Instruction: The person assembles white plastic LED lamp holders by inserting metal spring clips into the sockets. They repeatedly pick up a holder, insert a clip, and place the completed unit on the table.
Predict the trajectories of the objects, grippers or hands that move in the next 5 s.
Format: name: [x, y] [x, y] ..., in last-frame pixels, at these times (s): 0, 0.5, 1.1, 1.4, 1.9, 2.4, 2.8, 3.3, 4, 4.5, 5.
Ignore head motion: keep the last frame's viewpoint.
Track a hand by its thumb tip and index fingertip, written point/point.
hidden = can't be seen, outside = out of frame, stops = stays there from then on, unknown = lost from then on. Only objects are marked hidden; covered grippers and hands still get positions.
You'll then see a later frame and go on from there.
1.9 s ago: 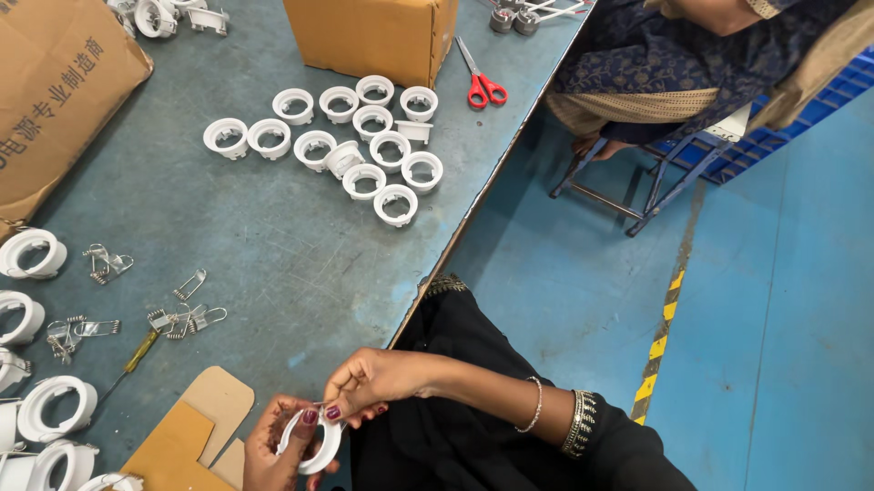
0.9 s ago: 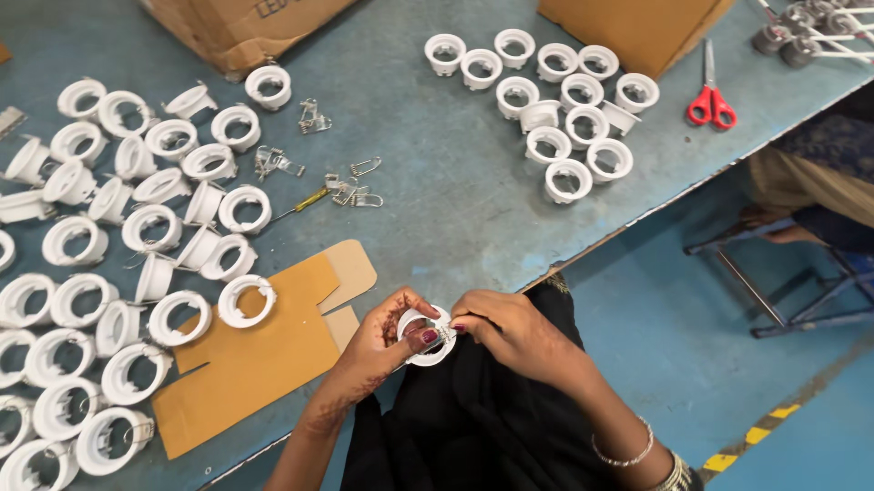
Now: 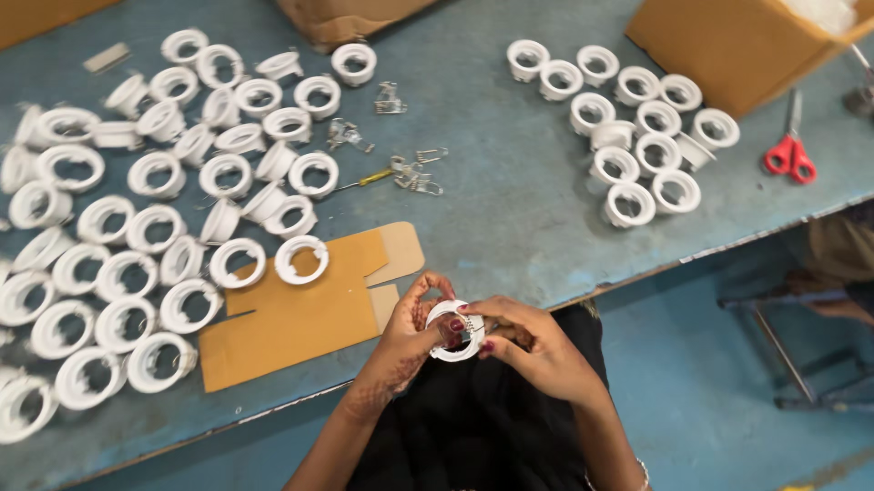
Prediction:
white plastic lamp holder: [455, 330] [358, 224] [348, 209] stops
white plastic lamp holder: [630, 206] [630, 206] [630, 206] [596, 169] [484, 198] [486, 207] stops
metal spring clip: [356, 142] [356, 142] [356, 142] [356, 142] [356, 142] [356, 142] [357, 132] [446, 329] [456, 361] [477, 328] [475, 303]
left hand: [462, 323]/[451, 299] [374, 250]/[384, 226] [391, 322]/[390, 290] [402, 347]/[407, 315] [381, 368]/[387, 334] [368, 389]/[373, 354] [344, 373]/[338, 339] [459, 350]/[451, 308] [496, 359]/[499, 337] [487, 344]/[487, 307] [470, 316]/[464, 307]
right hand: [486, 338]/[468, 316] [501, 273]/[496, 243] [532, 251]/[524, 245] [588, 198]/[595, 179] [478, 215]/[483, 203] [370, 151]/[365, 136] [369, 143]/[367, 135] [474, 316]/[459, 322] [480, 347]/[465, 346] [499, 318]/[485, 331] [484, 314]/[475, 303]

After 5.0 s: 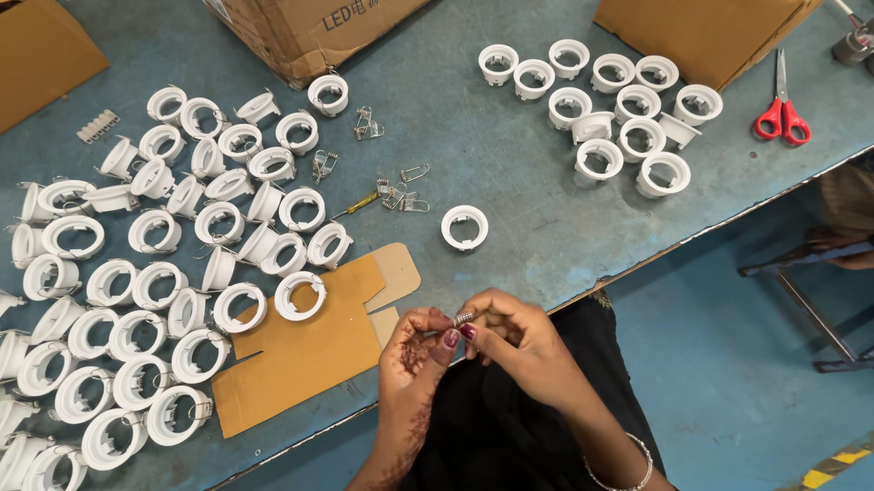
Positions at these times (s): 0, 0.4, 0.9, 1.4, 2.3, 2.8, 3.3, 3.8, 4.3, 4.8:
white plastic lamp holder: [464, 228] [464, 228] [464, 228] [464, 228] [474, 219] [460, 301] [456, 317] [451, 327] [453, 329] [438, 312]
metal spring clip: [455, 323] [455, 324] [465, 317] [474, 314] [560, 292] [489, 337] [474, 347] [483, 368] [468, 370] [456, 357]
left hand: [453, 336]/[449, 326] [457, 333]/[451, 313] [451, 324]/[451, 310] [469, 296]/[462, 285] [484, 239]/[490, 205] [430, 272]/[478, 277] [449, 305]/[481, 300] [486, 326]/[475, 308] [485, 331]/[465, 315] [466, 298]/[439, 289]
right hand: [467, 332]/[458, 322] [468, 332]/[459, 315] [470, 319]/[471, 311] [472, 314]/[462, 305] [541, 282]/[515, 282] [498, 327]/[485, 343] [494, 342]/[484, 358] [490, 347]/[481, 356] [477, 344]/[466, 349] [469, 319]/[455, 321]

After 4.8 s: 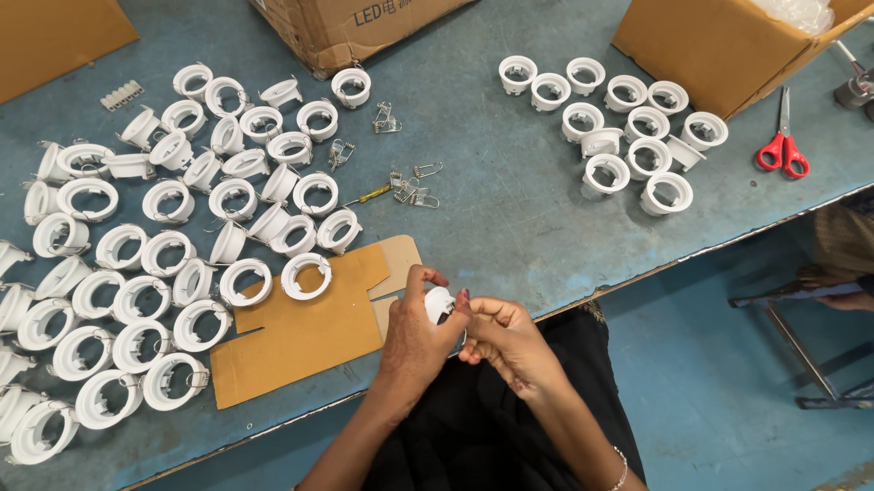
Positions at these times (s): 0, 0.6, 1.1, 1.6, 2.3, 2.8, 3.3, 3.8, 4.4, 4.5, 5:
white plastic lamp holder: [440, 307] [432, 292] [441, 301] [442, 317] [453, 327] [445, 318] [446, 338] [455, 332] [451, 342] [448, 340] [408, 310]
metal spring clip: [462, 336] [445, 265] [450, 269] [454, 290] [472, 303] [467, 310] [467, 326] [477, 336] [468, 332] [466, 330] [421, 297]
left hand: [468, 295]/[443, 285] [437, 253]/[429, 250] [439, 253]/[458, 266] [457, 282]/[461, 314] [467, 286]/[473, 309] [462, 301]/[463, 303] [466, 322]/[470, 326] [463, 330]/[462, 318] [462, 340]/[447, 330] [462, 338]/[447, 327] [408, 297]/[403, 287]
right hand: [469, 316]/[455, 318] [451, 268]/[454, 266] [456, 266]/[455, 262] [471, 285]/[452, 276] [477, 312]/[465, 306] [472, 311]/[474, 326] [471, 329]/[471, 332] [489, 328]/[481, 327] [475, 324]/[474, 317] [471, 327]/[469, 320] [454, 250]/[440, 235]

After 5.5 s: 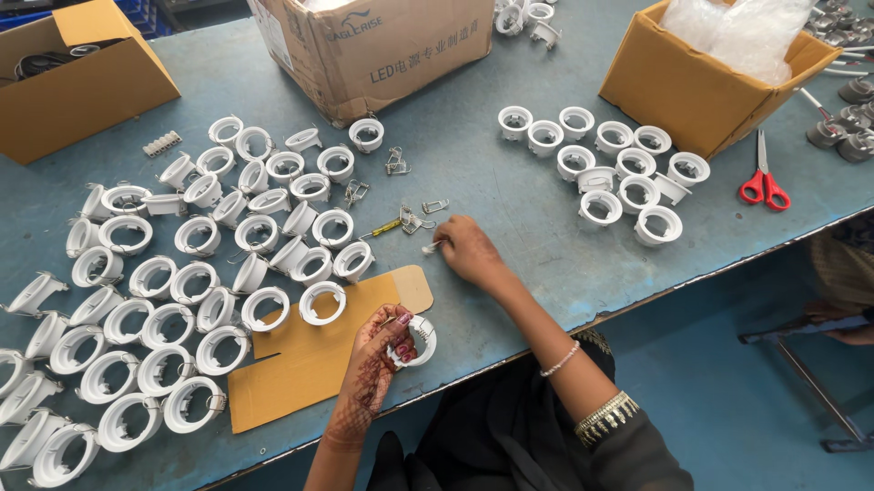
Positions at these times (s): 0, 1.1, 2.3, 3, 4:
white plastic lamp holder: [411, 341] [442, 362] [459, 332] [474, 305] [458, 321]
metal spring clip: [421, 327] [446, 378] [473, 326] hidden hidden
metal spring clip: [432, 247] [459, 313] [510, 294] [503, 291] [485, 330]
left hand: [404, 319]/[405, 320] [455, 315]/[450, 326] [446, 305]/[458, 302] [462, 315]/[466, 281] [423, 298]/[470, 304]
right hand: [446, 242]/[438, 241] [459, 321]/[455, 310] [508, 308]/[497, 300] [505, 297]/[492, 284] [501, 344]/[486, 349]

